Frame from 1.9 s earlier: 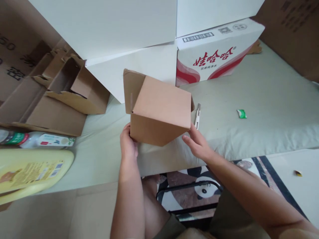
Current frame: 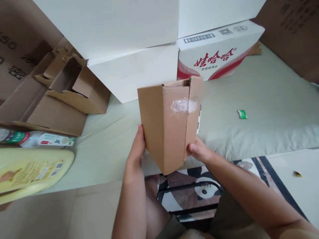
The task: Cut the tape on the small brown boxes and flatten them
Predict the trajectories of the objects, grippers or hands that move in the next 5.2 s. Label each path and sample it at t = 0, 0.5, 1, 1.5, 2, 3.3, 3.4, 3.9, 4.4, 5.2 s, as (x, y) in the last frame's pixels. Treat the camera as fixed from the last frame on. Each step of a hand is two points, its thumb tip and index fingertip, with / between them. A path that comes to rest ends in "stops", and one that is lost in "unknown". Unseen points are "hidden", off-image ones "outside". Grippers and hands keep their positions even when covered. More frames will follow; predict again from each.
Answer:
left hand: (139, 124)/(153, 123) (140, 124)/(154, 126) (141, 122)/(154, 123) (153, 125)/(160, 128) (153, 128)/(155, 125) (152, 134)/(155, 123) stops
right hand: (189, 147)/(174, 129) (196, 140)/(178, 141) (193, 137)/(174, 131) (191, 128)/(186, 115) (182, 135)/(175, 124) stops

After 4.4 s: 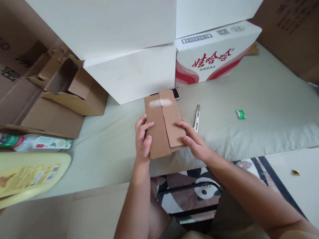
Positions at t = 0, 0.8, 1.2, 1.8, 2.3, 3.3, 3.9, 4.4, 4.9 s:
small brown cardboard box: (164, 124) (164, 124) (163, 126) (162, 126) (163, 126) (179, 134) (177, 134) (177, 134) (162, 120)
white utility knife: (197, 118) (197, 118) (197, 118) (196, 120) (200, 118) (200, 130) (192, 136) (233, 125) (198, 123)
left hand: (149, 136)/(153, 125) (150, 137)/(154, 125) (151, 137)/(157, 124) (148, 136)/(156, 124) (149, 137)/(156, 124) (180, 149)/(182, 132) (177, 149)/(181, 133) (164, 144)/(171, 134) (137, 134)/(142, 127)
right hand: (182, 137)/(173, 125) (183, 136)/(173, 125) (184, 137)/(173, 125) (194, 127)/(198, 123) (200, 123)/(195, 118) (186, 126)/(181, 120) (182, 130)/(176, 127) (230, 114)/(218, 112) (198, 133)/(192, 120)

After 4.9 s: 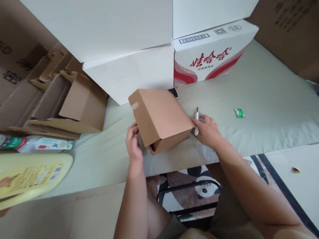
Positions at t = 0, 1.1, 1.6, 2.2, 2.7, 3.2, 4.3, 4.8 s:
small brown cardboard box: (160, 119) (168, 124) (152, 129) (194, 118) (300, 24) hidden hidden hidden
small brown cardboard box: (73, 105) (73, 105) (73, 105) (73, 105) (73, 105) (73, 105) (165, 139) (170, 132)
left hand: (137, 134)/(141, 127) (140, 130)/(140, 130) (119, 133)/(123, 133) (111, 131)/(123, 129) (118, 127)/(128, 129) (87, 148)/(98, 149) (88, 159)/(104, 140) (122, 149)/(119, 129)
right hand: (197, 132)/(191, 120) (203, 119)/(200, 126) (198, 118)/(198, 121) (238, 126)/(239, 135) (313, 57)/(309, 65) (166, 111)/(164, 106) (178, 138)/(169, 137) (186, 121)/(173, 116)

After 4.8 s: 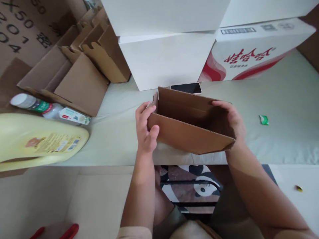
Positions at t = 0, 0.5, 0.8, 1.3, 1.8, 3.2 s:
white utility knife: (216, 126) (216, 126) (216, 126) (216, 126) (216, 126) (267, 117)
small brown cardboard box: (192, 124) (187, 127) (187, 129) (174, 108) (194, 112) (202, 143)
left hand: (156, 129)/(153, 108) (160, 124)/(159, 120) (165, 118)/(169, 112) (140, 112)/(145, 109) unknown
right hand: (227, 112)/(208, 107) (215, 126)/(229, 102) (229, 131)/(210, 129) (208, 133)/(193, 117) (224, 129)/(210, 113) (249, 114)/(237, 103)

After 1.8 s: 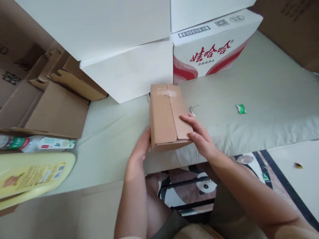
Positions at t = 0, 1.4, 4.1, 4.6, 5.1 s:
white utility knife: (192, 113) (213, 120) hidden hidden hidden
small brown cardboard box: (169, 118) (182, 146) (169, 135) (167, 122) (161, 122)
right hand: (189, 133)/(178, 119) (199, 119)/(192, 108) (188, 135)/(187, 107) (190, 127)/(187, 122) (188, 129)/(185, 121)

